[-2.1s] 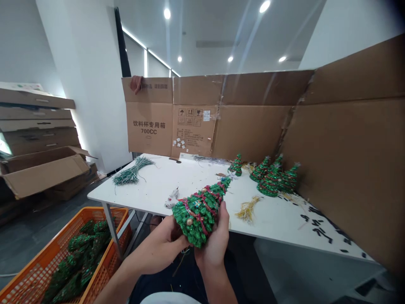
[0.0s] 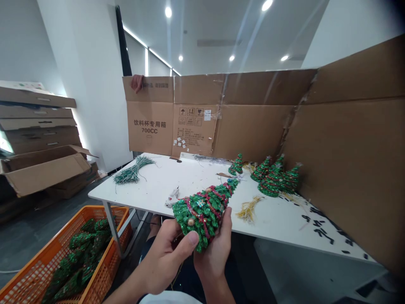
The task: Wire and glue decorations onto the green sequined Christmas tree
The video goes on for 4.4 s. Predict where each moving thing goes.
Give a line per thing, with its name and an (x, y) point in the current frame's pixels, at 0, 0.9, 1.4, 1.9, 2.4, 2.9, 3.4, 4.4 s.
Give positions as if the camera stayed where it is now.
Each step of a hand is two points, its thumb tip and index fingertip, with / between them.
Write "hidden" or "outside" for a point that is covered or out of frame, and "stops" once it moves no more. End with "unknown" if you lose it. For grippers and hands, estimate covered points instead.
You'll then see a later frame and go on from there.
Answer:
green sequined Christmas tree with red garland and wires: (202, 214) (203, 214) (203, 213) (202, 212) (198, 211) (199, 211) (203, 212) (213, 210)
left hand: (192, 232)/(188, 243) (194, 232)/(189, 244) (195, 231)/(190, 242) (196, 229)/(198, 226) (195, 225)/(196, 223) (194, 226)/(196, 226) (195, 225)/(195, 233) (200, 224)/(213, 225)
right hand: (228, 205)/(209, 190) (228, 205)/(212, 190) (227, 203)/(212, 190) (225, 202)/(211, 190) (218, 199)/(203, 191) (219, 199)/(204, 190) (225, 201)/(211, 190) (236, 201)/(223, 189)

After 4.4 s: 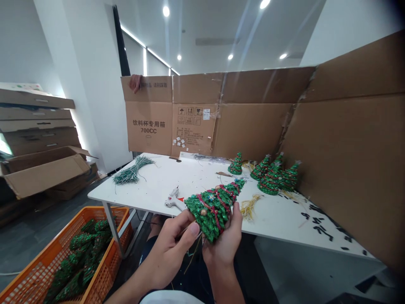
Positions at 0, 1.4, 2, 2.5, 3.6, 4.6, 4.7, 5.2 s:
left hand: (200, 223)/(212, 224) (196, 220)/(184, 240) (196, 221)/(183, 241) (197, 221)/(182, 241) (201, 223)/(193, 249) (196, 221)/(185, 246) stops
right hand: (235, 200)/(223, 188) (224, 197)/(211, 189) stops

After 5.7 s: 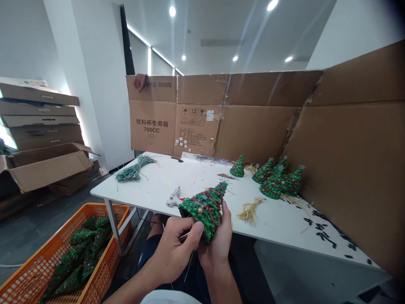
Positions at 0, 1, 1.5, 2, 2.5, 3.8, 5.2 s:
green sequined Christmas tree with red garland and wires: (204, 210) (207, 210) (205, 210) (208, 209) (214, 211) (217, 213) (215, 214)
left hand: (201, 222)/(189, 248) (202, 223)/(188, 247) (202, 222)/(192, 251) (204, 223)/(195, 253) (204, 224)/(192, 244) (196, 219)/(175, 235) (195, 222)/(171, 239)
right hand: (221, 199)/(208, 192) (224, 198)/(211, 191) (222, 199)/(209, 194) (225, 198)/(212, 191) (233, 200)/(220, 190) (242, 207)/(227, 192) (239, 209)/(224, 193)

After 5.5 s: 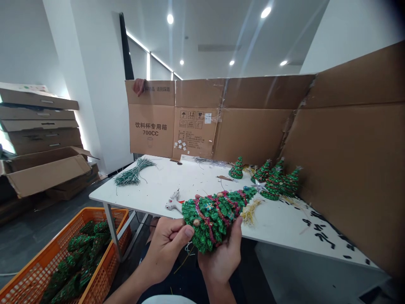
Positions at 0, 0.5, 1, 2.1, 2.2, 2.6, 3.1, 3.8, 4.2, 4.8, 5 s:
green sequined Christmas tree with red garland and wires: (214, 218) (209, 215) (211, 218) (208, 219) (205, 218) (213, 218) (200, 207) (198, 206) (203, 211) stops
left hand: (193, 225)/(170, 241) (177, 216)/(163, 237) (186, 217)/(168, 238) (185, 216)/(187, 235) (189, 213)/(190, 231) (198, 219)/(180, 242) (172, 211)/(168, 234) (175, 210)/(159, 234) (175, 206)/(163, 233) (175, 204)/(166, 229) (175, 204)/(174, 231)
right hand: (238, 213)/(226, 198) (235, 213)/(226, 195) (237, 210)/(219, 193) (232, 209)/(217, 195) (226, 208)/(215, 198) (235, 210)/(220, 198) (224, 198)/(213, 183) (220, 200)/(210, 187) (224, 205)/(212, 189) (219, 206)/(211, 190) (214, 204)/(211, 192)

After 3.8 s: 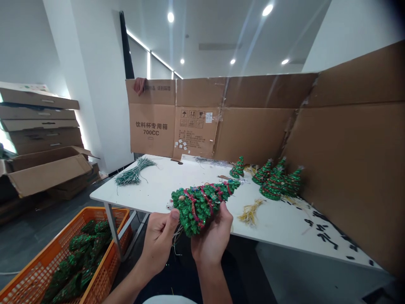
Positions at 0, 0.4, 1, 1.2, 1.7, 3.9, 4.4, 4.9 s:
green sequined Christmas tree with red garland and wires: (199, 206) (205, 211) (203, 211) (202, 210) (195, 210) (189, 219) stops
left hand: (177, 210)/(160, 234) (176, 206)/(164, 233) (177, 203)/(167, 229) (176, 204)/(175, 231) (164, 199)/(178, 203) (156, 213)/(156, 241) (157, 211)/(156, 243) unknown
right hand: (222, 200)/(212, 186) (226, 204)/(213, 189) (221, 205)/(213, 190) (216, 204)/(212, 192) (215, 205)/(205, 188) (206, 213)/(200, 197) (208, 214)/(201, 197) (204, 216)/(201, 197)

